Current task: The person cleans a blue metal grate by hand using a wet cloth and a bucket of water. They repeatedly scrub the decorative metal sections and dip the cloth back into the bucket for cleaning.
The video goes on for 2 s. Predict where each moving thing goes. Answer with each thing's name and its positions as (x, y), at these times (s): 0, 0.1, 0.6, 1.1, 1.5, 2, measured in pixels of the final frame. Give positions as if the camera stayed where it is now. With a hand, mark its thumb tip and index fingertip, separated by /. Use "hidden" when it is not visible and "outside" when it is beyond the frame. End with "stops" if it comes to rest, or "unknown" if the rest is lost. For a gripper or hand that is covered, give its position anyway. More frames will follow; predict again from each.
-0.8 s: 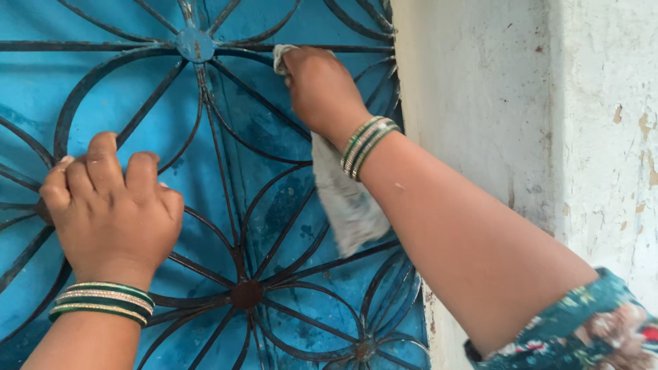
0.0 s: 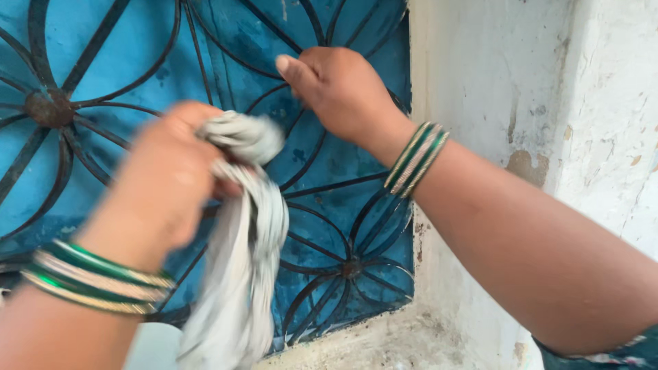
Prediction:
light gray wet cloth: (239, 226) (244, 199) (255, 185) (259, 236) (327, 167) (317, 194)
left hand: (228, 145)/(237, 114) (212, 124)/(223, 100) (257, 200)/(267, 156) (256, 244)/(261, 232) (315, 185)/(317, 150) (303, 180)/(307, 155)
right hand: (276, 79)/(291, 96) (285, 115)/(293, 99) (296, 157)/(285, 125) (305, 151)/(287, 127) (344, 151)/(354, 118) (354, 142)/(356, 128)

